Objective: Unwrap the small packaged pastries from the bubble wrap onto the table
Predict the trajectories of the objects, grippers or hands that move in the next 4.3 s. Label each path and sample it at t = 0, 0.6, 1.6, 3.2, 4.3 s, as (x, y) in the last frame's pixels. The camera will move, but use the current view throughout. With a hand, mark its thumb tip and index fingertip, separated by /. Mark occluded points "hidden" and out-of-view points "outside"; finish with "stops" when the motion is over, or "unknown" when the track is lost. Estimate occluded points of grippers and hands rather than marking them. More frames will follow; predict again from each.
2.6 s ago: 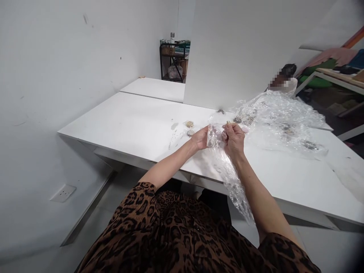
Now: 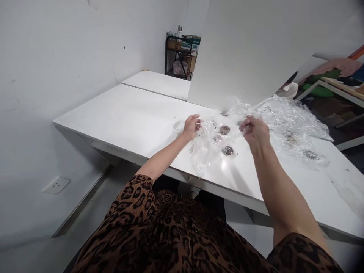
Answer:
clear bubble wrap sheet: (219, 136) (238, 126) hidden (274, 121) hidden
clear bubble wrap sheet: hidden hidden (174, 87) hidden (203, 111)
pink packaged pastry: (225, 130) (226, 134) (216, 138) stops
light brown packaged pastry: (198, 125) hidden (203, 128) (214, 123) (214, 123)
left hand: (199, 120)/(200, 117) (228, 138)/(229, 131) (201, 127)/(203, 122) (186, 90)/(184, 89) (205, 111)/(203, 110)
right hand: (245, 115)/(253, 117) (249, 95)/(244, 101) unknown

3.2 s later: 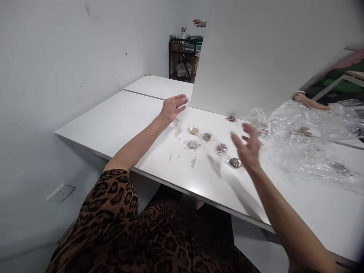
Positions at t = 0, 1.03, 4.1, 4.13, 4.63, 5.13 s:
clear bubble wrap sheet: hidden (206, 120) (291, 150) (289, 140) hidden hidden
yellow packaged pastry: (193, 130) hidden (199, 137) (198, 137) (230, 133) (262, 129)
pink packaged pastry: hidden (208, 130) (212, 141) (212, 141) hidden hidden
left hand: (187, 98)/(186, 97) (209, 121)/(206, 119) (198, 136)/(189, 130) (200, 137)/(190, 131) (235, 123)/(231, 122) (263, 120)/(256, 118)
right hand: (233, 134)/(242, 123) (245, 144)/(234, 133) (298, 123)/(312, 109) (292, 127)/(311, 112) (232, 144)/(228, 136) (277, 136)/(276, 135)

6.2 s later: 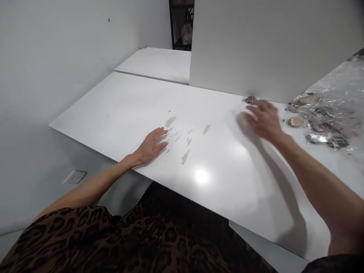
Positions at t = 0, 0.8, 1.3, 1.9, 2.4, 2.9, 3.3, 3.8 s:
clear bubble wrap sheet: hidden hidden hidden hidden (172, 51) (172, 51) (166, 77) (185, 102)
yellow packaged pastry: (295, 121) (299, 124) (301, 126) hidden hidden hidden hidden hidden
left hand: (166, 142)/(167, 131) (157, 150)/(159, 138) (158, 150)/(161, 138) (157, 150)/(159, 138) (156, 149)/(158, 139) (158, 115)/(159, 112) (173, 90)/(176, 81) (171, 79)/(172, 86)

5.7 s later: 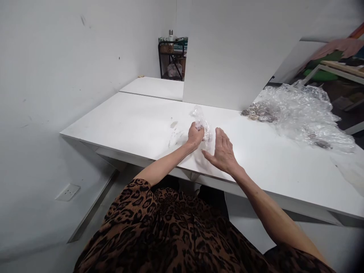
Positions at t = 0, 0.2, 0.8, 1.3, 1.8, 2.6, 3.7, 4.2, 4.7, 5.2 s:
clear bubble wrap sheet: (200, 130) (207, 129) (220, 131) (217, 129) (226, 123) (278, 113) hidden (274, 98) hidden hidden
left hand: (208, 127)/(203, 123) (211, 128)/(204, 125) (213, 127)/(210, 128) (212, 121)/(212, 123) (215, 117)/(216, 126) (198, 125)/(196, 126) (206, 130)/(206, 124) (207, 128)/(205, 123) (201, 118)/(197, 113) (188, 109)/(186, 108)
right hand: (205, 148)/(216, 127) (211, 139)/(215, 129) (222, 106)/(220, 110) (218, 106)/(215, 111) (233, 104)/(230, 111) (281, 98)/(279, 106) unknown

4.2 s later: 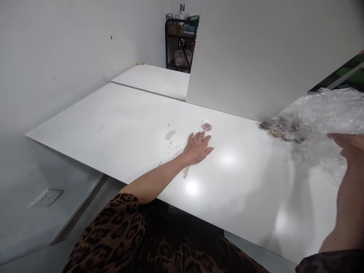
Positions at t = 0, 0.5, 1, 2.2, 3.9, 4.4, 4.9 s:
clear bubble wrap sheet: hidden hidden hidden hidden (202, 138) (234, 175) (241, 177)
left hand: (213, 148)/(211, 138) (206, 133)/(202, 124) (190, 121)/(188, 116) (203, 140)/(202, 134) (197, 135)/(191, 136) (211, 167)/(202, 167) (237, 201)/(234, 183)

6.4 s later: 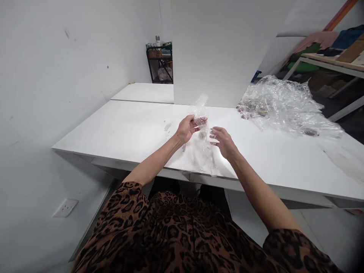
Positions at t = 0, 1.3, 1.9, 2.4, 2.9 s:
clear bubble wrap sheet: (200, 140) (204, 140) (199, 152) (200, 154) (196, 149)
tan packaged pastry: (202, 135) (218, 129) (202, 132) (210, 132) hidden
tan packaged pastry: hidden (216, 140) (208, 142) (214, 143) hidden
left hand: (196, 117)/(198, 120) (185, 110)/(183, 110) (205, 126)/(200, 129) (192, 117)/(196, 125) (184, 107)/(192, 116)
right hand: (212, 131)/(213, 130) (216, 132)/(217, 128) (210, 131)/(208, 128) (214, 131)/(217, 133) (205, 142)/(200, 134)

